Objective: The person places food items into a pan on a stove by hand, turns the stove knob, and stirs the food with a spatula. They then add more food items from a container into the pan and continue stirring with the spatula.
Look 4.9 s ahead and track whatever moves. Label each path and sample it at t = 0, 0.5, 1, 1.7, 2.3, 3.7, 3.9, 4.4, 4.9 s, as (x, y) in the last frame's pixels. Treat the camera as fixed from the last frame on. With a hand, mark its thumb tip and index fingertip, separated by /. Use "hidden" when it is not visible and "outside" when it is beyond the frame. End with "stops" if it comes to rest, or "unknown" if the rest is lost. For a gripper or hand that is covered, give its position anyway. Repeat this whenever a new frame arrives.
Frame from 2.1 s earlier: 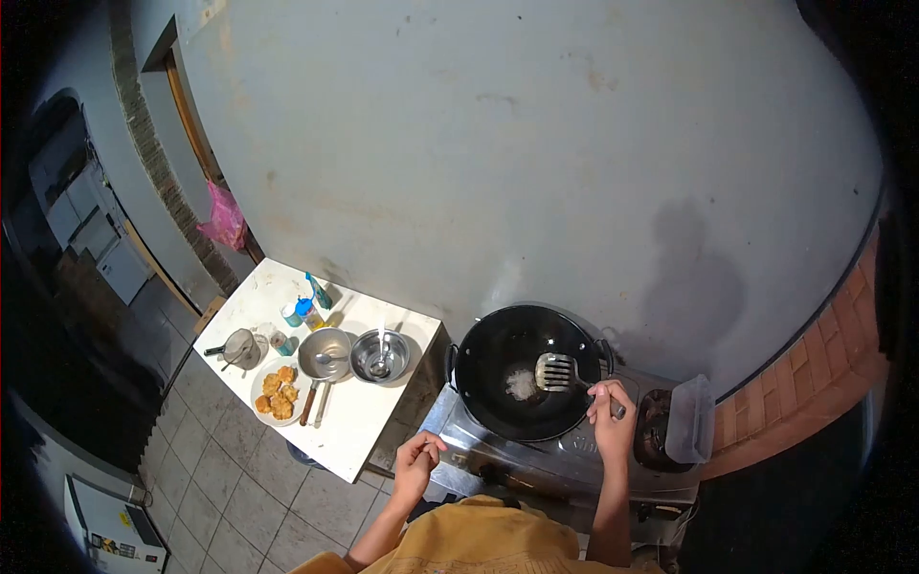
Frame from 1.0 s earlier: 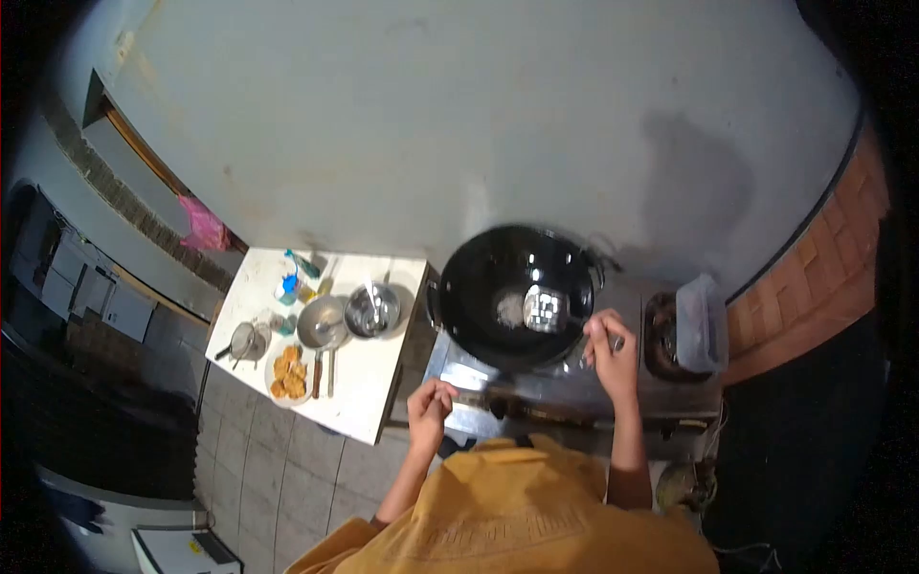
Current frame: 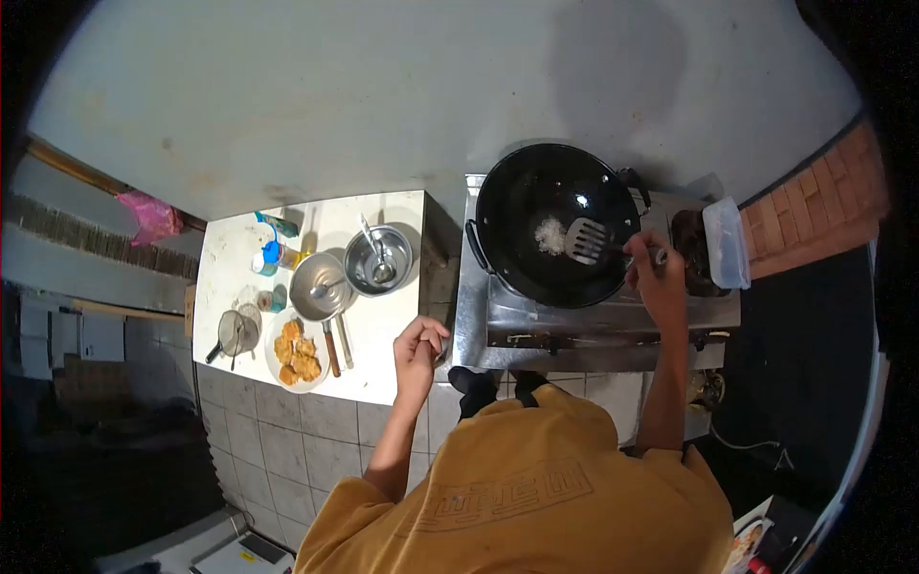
slotted metal spatula: (596, 244) (616, 231) (613, 249) (625, 252) (593, 236) (608, 242) (618, 225) (624, 209) (610, 216)
left hand: (429, 343)/(446, 334) (475, 357)/(492, 343) (481, 385)/(496, 368) (505, 377)/(519, 359) (506, 372)/(522, 351) (518, 374)/(535, 353) stops
right hand: (639, 238)/(634, 249) (641, 230)/(643, 234) (630, 231)/(634, 231) (624, 216)/(631, 211) (606, 218)/(612, 221) (632, 236)/(631, 241) (637, 232)/(637, 234) (638, 226)/(641, 226) (633, 219)/(632, 224)

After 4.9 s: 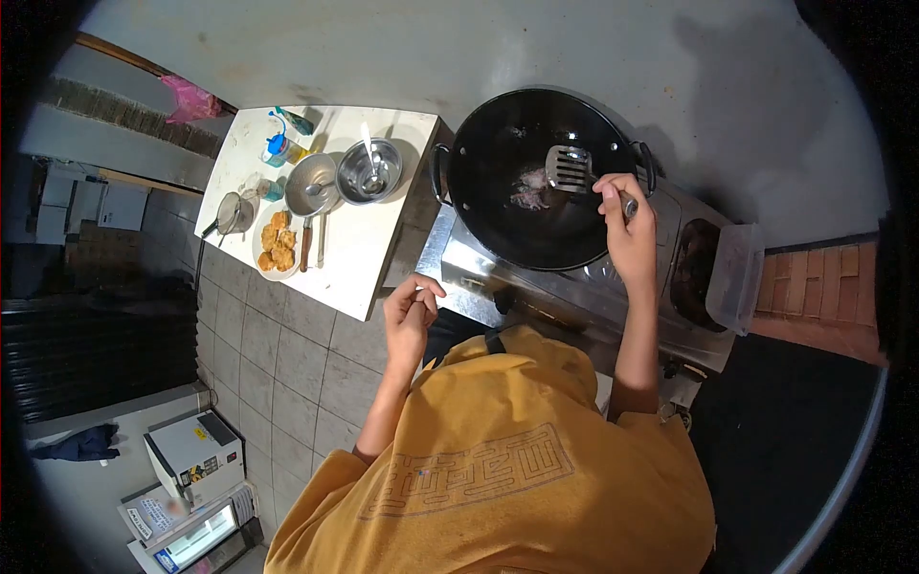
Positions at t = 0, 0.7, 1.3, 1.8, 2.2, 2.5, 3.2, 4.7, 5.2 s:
slotted metal spatula: (580, 174) (570, 166) (579, 174) (550, 179) (606, 182) (603, 195) (554, 176) (532, 179) (586, 186)
right hand: (607, 185)/(607, 192) (611, 174)/(602, 183) (607, 176)/(602, 182) (602, 180)/(592, 191) (640, 157)/(637, 177) (630, 136)/(634, 164) (571, 140)/(584, 161) (543, 152)/(556, 165) (607, 127)/(614, 151)

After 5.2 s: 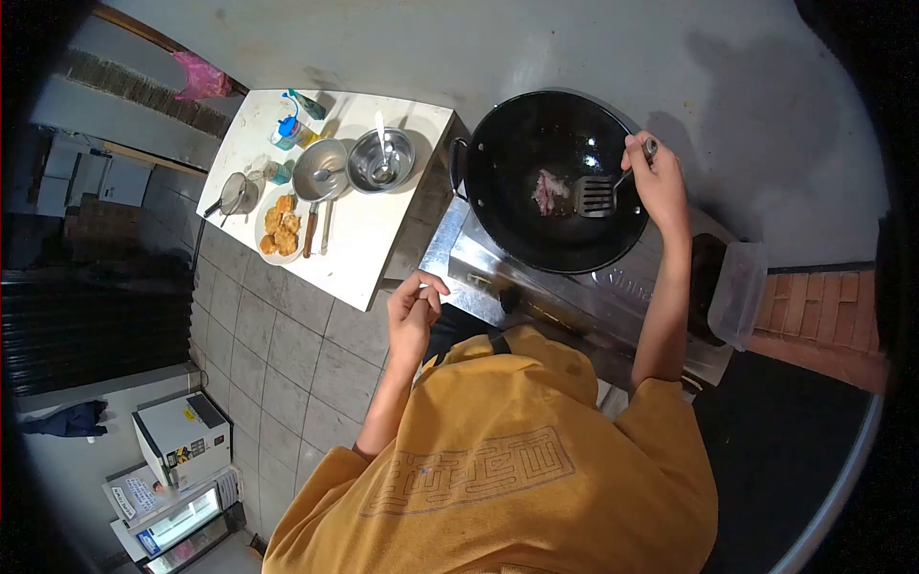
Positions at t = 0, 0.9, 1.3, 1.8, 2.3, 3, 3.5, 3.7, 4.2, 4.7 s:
slotted metal spatula: (605, 192) (558, 181) (600, 181) (563, 177) (569, 166) (569, 185) (553, 180) (546, 188) (578, 181) (579, 186)
right hand: (630, 136)/(634, 160) (572, 150)/(586, 168) (627, 136)/(632, 160) (607, 131)/(604, 154) (595, 141)/(602, 158) (619, 143)/(612, 167) (568, 165)/(579, 177) (552, 180)/(568, 187) (590, 169)/(598, 176) (623, 145)/(619, 169)

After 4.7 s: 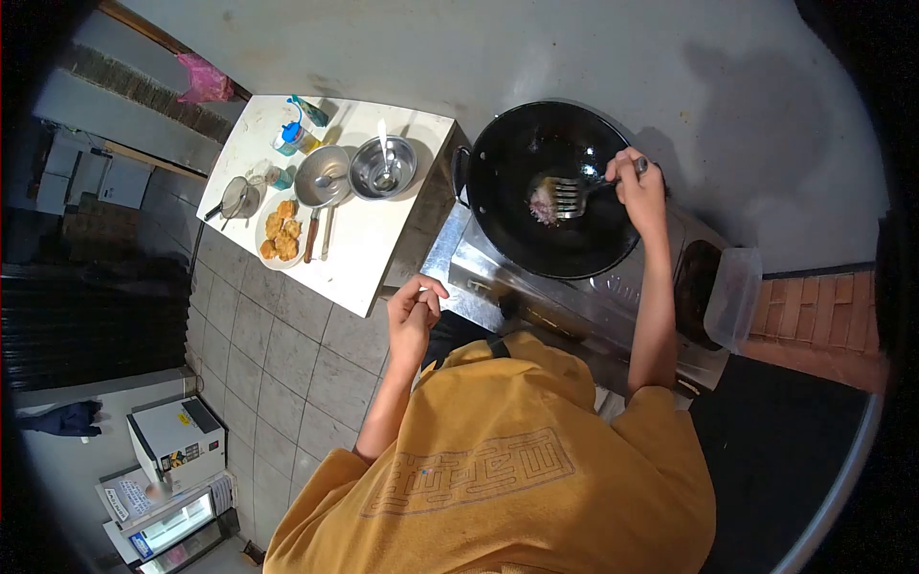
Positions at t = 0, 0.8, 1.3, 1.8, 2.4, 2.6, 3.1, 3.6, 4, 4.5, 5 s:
slotted metal spatula: (579, 194) (588, 184) (572, 196) (570, 187) (579, 197) (559, 190) (588, 193) (569, 198) (544, 192) (607, 201) (553, 190)
right hand: (621, 155)/(617, 177) (621, 154)/(622, 172) (616, 151)/(611, 172) (601, 144)/(602, 165) (623, 153)/(618, 175) (596, 147)/(593, 169) (616, 141)/(621, 162) (612, 149)/(610, 172) (564, 149)/(577, 172) (635, 146)/(638, 171) (599, 141)/(593, 163)

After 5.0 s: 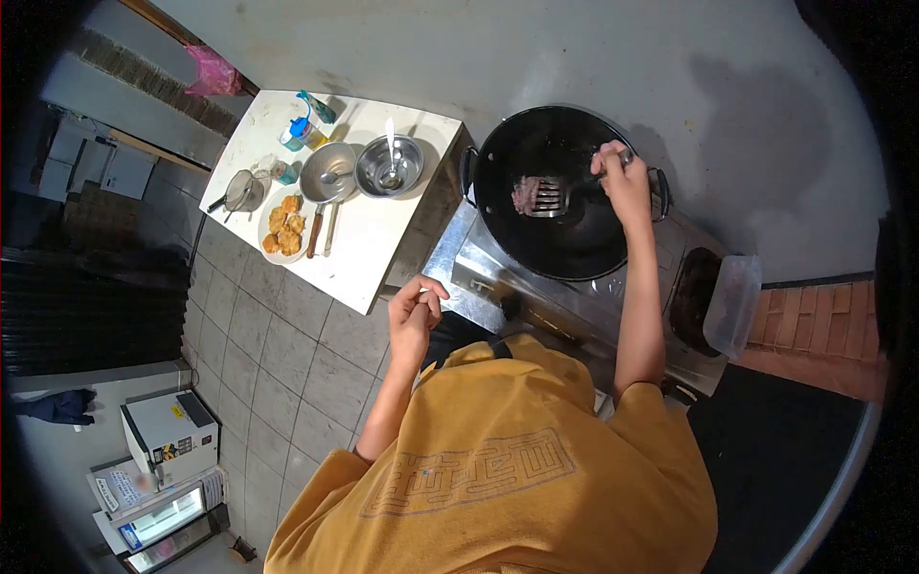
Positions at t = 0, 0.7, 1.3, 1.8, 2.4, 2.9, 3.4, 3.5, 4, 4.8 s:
slotted metal spatula: (560, 192) (603, 176) (557, 189) (583, 180) (570, 196) (560, 184) (560, 172) (558, 170) (549, 174) (575, 198)
right hand: (606, 146)/(600, 168) (623, 130)/(631, 148) (579, 152)/(585, 171) (605, 139)/(612, 156) (618, 152)/(612, 172) (581, 166)/(588, 177) (570, 188)/(580, 189) (571, 189)/(579, 190) (568, 202)/(574, 200) (625, 165)/(617, 184)

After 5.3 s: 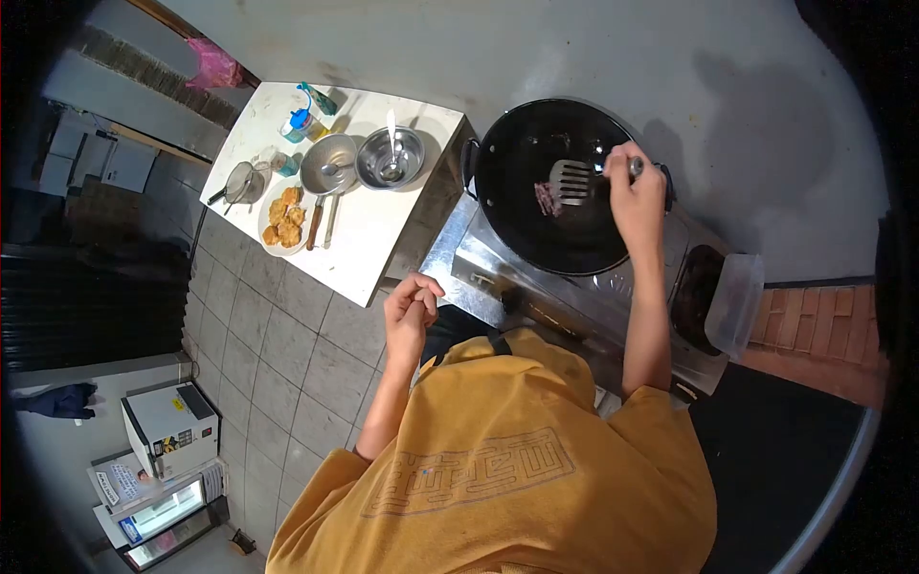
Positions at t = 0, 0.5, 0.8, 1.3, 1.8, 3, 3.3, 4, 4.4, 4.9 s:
slotted metal spatula: (582, 179) (592, 195) (564, 185) (619, 192) (561, 191) (611, 191) (584, 190) (586, 184) (611, 208) (559, 180)
left hand: (424, 306)/(440, 291) (428, 308)/(444, 291) (428, 306)/(444, 290) (421, 305)/(439, 290) (400, 302)/(416, 288) (423, 263)/(439, 250) (423, 276)/(441, 264) (411, 268)/(426, 259) (407, 265)/(423, 252) (424, 262)/(439, 252)
right hand: (618, 149)/(622, 166) (636, 151)/(631, 173) (604, 150)/(600, 172) (652, 151)/(655, 170) (619, 162)/(610, 181) (637, 151)/(645, 174) (638, 155)/(630, 177) (628, 147)/(627, 168) (655, 162)/(652, 186) (603, 140)/(603, 163)

